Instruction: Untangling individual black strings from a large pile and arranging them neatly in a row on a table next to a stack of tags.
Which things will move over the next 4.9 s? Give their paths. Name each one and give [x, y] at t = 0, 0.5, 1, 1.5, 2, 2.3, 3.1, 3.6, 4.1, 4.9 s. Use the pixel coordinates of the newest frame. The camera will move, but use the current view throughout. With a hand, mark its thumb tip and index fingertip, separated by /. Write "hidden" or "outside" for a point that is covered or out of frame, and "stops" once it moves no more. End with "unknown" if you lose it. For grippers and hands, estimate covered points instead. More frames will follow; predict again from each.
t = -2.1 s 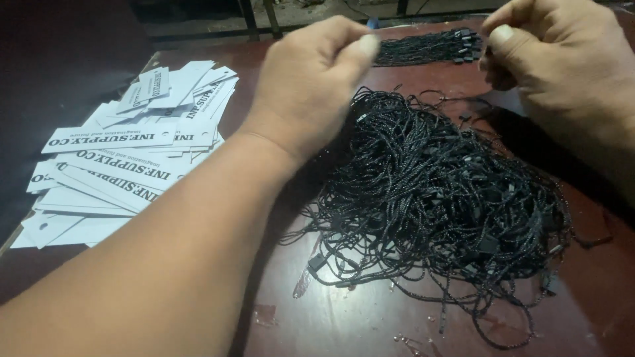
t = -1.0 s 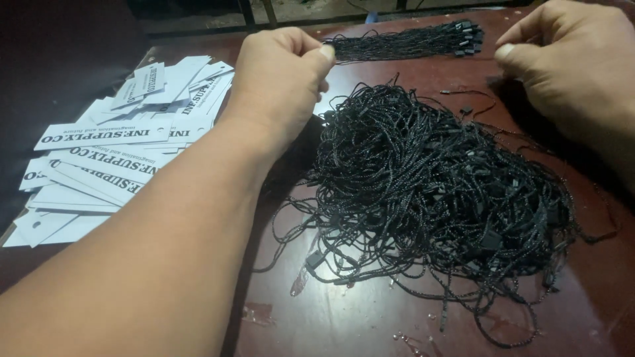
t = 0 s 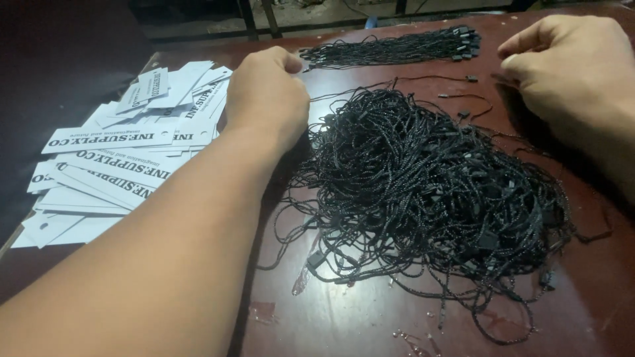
black string with plastic clasp: [392, 81] [393, 79] [388, 81] [389, 79] [387, 69] [388, 63] [388, 65] hidden hidden hidden
black string with plastic clasp: hidden hidden hidden hidden hidden hidden hidden [485, 91] [495, 107] [414, 33]
left hand: [284, 85]/[301, 67] [297, 106]/[300, 115] [303, 101]/[309, 117] [312, 94]/[312, 111] [342, 51]/[333, 73] [352, 59]/[321, 69] [333, 44]/[346, 70] [462, 74]/[466, 95] [499, 88]/[493, 104] [397, 31]/[387, 32]
right hand: [497, 70]/[500, 62] [480, 73]/[476, 78] [489, 81]/[477, 74] [486, 78]/[476, 75] [485, 78]/[471, 69] [481, 70]/[468, 58] [460, 110]/[463, 113] [485, 18]/[485, 42] [472, 11]/[463, 16] [511, 27]/[501, 53]

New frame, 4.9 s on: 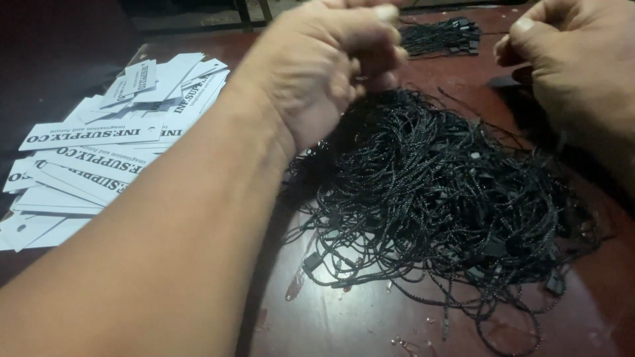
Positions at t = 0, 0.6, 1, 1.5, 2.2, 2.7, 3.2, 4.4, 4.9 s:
black string with plastic clasp: [417, 27] [398, 83] [395, 82] [393, 80] [394, 79] [392, 65] [390, 57] hidden hidden
black string with plastic clasp: hidden hidden hidden hidden hidden hidden hidden [481, 92] [503, 99]
left hand: [400, 24]/[389, 25] [315, 87]/[326, 66] [325, 86]/[326, 98] [312, 86]/[312, 63] [293, 105]/[316, 81] [325, 71]/[315, 70] [344, 69]/[313, 65] [311, 31]/[319, 38] [504, 58]/[492, 59]
right hand: [515, 22]/[505, 50] [484, 74]/[489, 62] [485, 73]/[484, 64] [489, 73]/[493, 64] [501, 77]/[479, 78] [468, 69]/[471, 62] [457, 75]/[465, 52] [473, 78]/[485, 82] unknown

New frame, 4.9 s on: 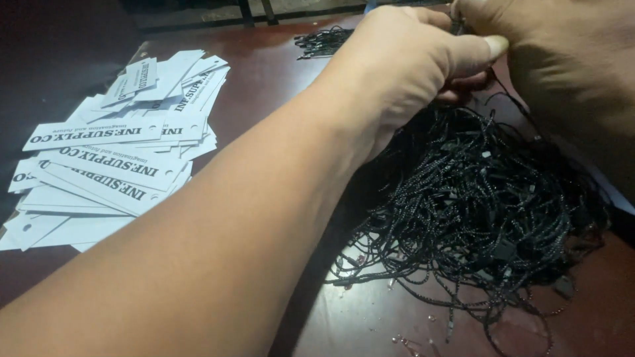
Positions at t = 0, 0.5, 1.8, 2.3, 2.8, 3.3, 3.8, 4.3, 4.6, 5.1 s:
black string with plastic clasp: [506, 92] [501, 89] [391, 58] [395, 61] [394, 70] [391, 72] [390, 68] [386, 59] [385, 55] [384, 51]
left hand: [508, 49]/[495, 50] [487, 55]/[468, 60] [300, 67]/[302, 80] [319, 68]/[312, 76] [302, 87]/[315, 60] [317, 83]/[316, 75] [296, 73]/[312, 93] [321, 72]/[311, 71] [335, 55]/[307, 62] [338, 61]/[305, 65]

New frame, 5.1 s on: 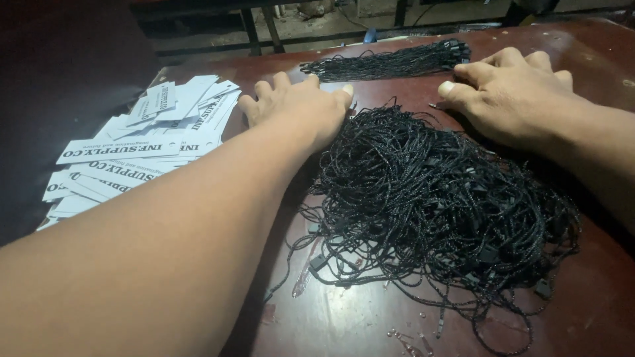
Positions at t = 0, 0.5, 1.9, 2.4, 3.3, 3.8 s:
black string with plastic clasp: hidden hidden hidden [444, 115] [418, 63] [382, 40]
left hand: [342, 87]/[311, 90] [325, 86]/[306, 79] [320, 79]/[328, 88] [312, 92]/[329, 91] [411, 62]/[407, 66] [362, 23]/[351, 44]
right hand: [442, 90]/[439, 86] [458, 74]/[469, 59] [447, 116]/[437, 116] [455, 90]/[463, 93] [488, 57]/[489, 58] [512, 51]/[515, 40]

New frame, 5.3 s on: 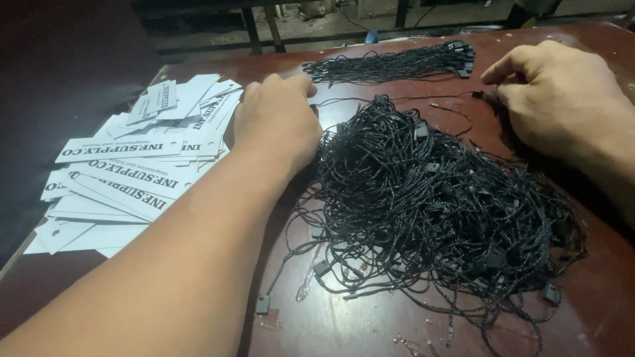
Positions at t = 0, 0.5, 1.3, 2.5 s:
left hand: [293, 114]/[313, 90] [296, 126]/[316, 118] [305, 111]/[317, 117] [358, 94]/[330, 91]
right hand: [484, 88]/[488, 83] [485, 96]/[479, 94] [488, 99]/[481, 94] [471, 88]/[469, 80]

